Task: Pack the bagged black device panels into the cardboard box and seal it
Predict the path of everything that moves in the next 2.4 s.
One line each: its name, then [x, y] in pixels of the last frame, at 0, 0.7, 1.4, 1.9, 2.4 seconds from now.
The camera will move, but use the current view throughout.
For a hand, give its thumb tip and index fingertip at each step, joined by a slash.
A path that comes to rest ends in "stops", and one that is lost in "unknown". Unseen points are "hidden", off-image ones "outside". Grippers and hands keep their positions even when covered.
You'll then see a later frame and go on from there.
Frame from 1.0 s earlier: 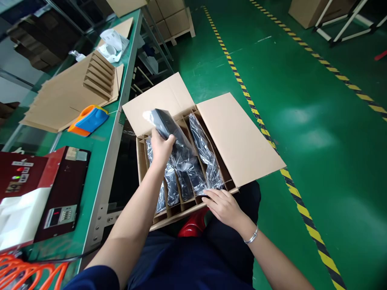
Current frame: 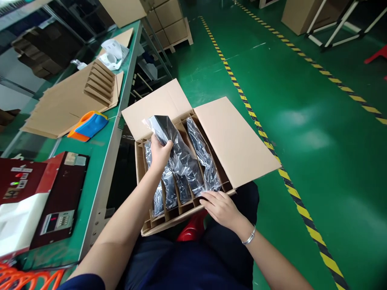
bagged black panel: [178, 153] [192, 168] stops
bagged black panel: [203, 155] [204, 155] [201, 149] [172, 150] [182, 144]
left hand: [170, 142]/[164, 132] [200, 138]/[191, 127] [195, 130]/[188, 126] [165, 144]/[155, 133] unknown
right hand: [206, 205]/[201, 202] [206, 205]/[201, 202] [207, 184]/[205, 168] [206, 190]/[204, 173] [201, 182]/[203, 162]

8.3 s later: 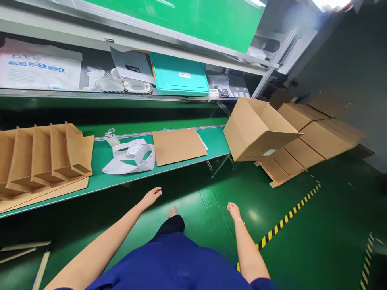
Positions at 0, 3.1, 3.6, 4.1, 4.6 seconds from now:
flat cardboard sheet: [179, 146] outside outside outside outside
left hand: [161, 193]/[162, 190] outside outside unknown

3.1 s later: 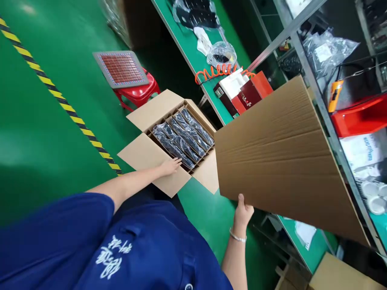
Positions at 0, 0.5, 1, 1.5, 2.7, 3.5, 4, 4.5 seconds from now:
cardboard box: [178, 143] [178, 143] [178, 143] [178, 143] [178, 143] [178, 143] [166, 143] [181, 149]
flat cardboard sheet: [281, 161] [240, 174] [231, 159] [229, 151] [236, 158] [248, 150] [185, 125] [196, 119]
left hand: [175, 171]/[181, 164] [177, 160]/[182, 157] [159, 144]/[166, 143] [164, 143]/[169, 139] [184, 131]/[184, 129] [174, 120]/[178, 117] [134, 119]/[135, 121] [149, 141]/[154, 133]
right hand: [240, 195]/[240, 192] [224, 199]/[227, 196] [213, 186]/[218, 186] [211, 181]/[217, 182] [216, 189]/[221, 192] [243, 189]/[247, 191] [213, 137]/[211, 134] [214, 158]/[219, 158]

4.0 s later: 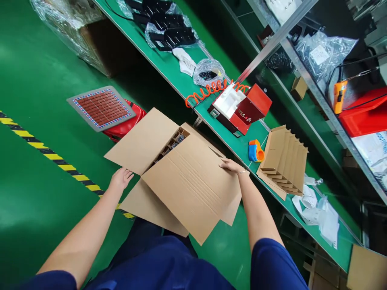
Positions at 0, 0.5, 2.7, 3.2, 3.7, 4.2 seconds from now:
cardboard box: [169, 173] [186, 177] [177, 172] [175, 179] [178, 176] [180, 187]
flat cardboard sheet: [192, 185] [205, 177] stops
orange and blue tape dispenser: [256, 151] [256, 151] [256, 151] [256, 151] [257, 149] [202, 163]
left hand: [130, 166]/[132, 167] [152, 187]/[155, 174] [140, 186]/[139, 183] [146, 178]/[144, 177] [158, 160]/[154, 157] [131, 204]/[131, 200]
right hand: [219, 165]/[216, 160] [225, 184]/[229, 181] [217, 172]/[215, 169] [215, 175]/[214, 173] [253, 154]/[254, 152] [209, 168]/[205, 167]

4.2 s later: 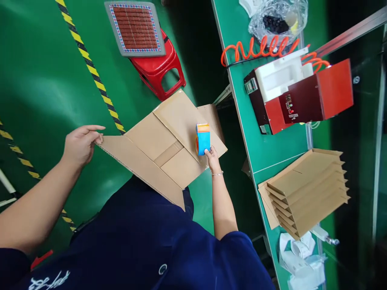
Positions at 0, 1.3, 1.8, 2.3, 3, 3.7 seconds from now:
cardboard box: [169, 149] [174, 138] [177, 134] stops
orange and blue tape dispenser: [203, 139] [172, 137] [161, 122] [160, 121] [226, 191] [222, 189]
left hand: [102, 132]/[104, 129] [170, 122]/[167, 128] [154, 98]/[154, 100] unknown
right hand: [205, 147]/[204, 145] [178, 153]/[180, 137] [168, 139]/[170, 125] [166, 139]/[169, 124] [227, 204]/[226, 190] [214, 194]/[221, 187]

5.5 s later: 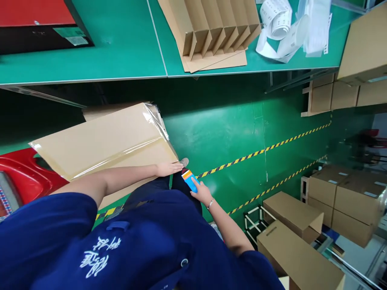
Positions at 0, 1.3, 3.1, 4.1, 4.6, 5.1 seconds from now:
cardboard box: [109, 153] [109, 153] [118, 159] [130, 151] [135, 151] [131, 153]
orange and blue tape dispenser: [190, 180] [117, 210] [142, 70] [136, 26] stops
right hand: [191, 192]/[193, 178] [117, 226]/[122, 203] [141, 90]/[141, 72] [177, 158]/[174, 156] [179, 140]/[178, 138] [166, 129]/[169, 130]

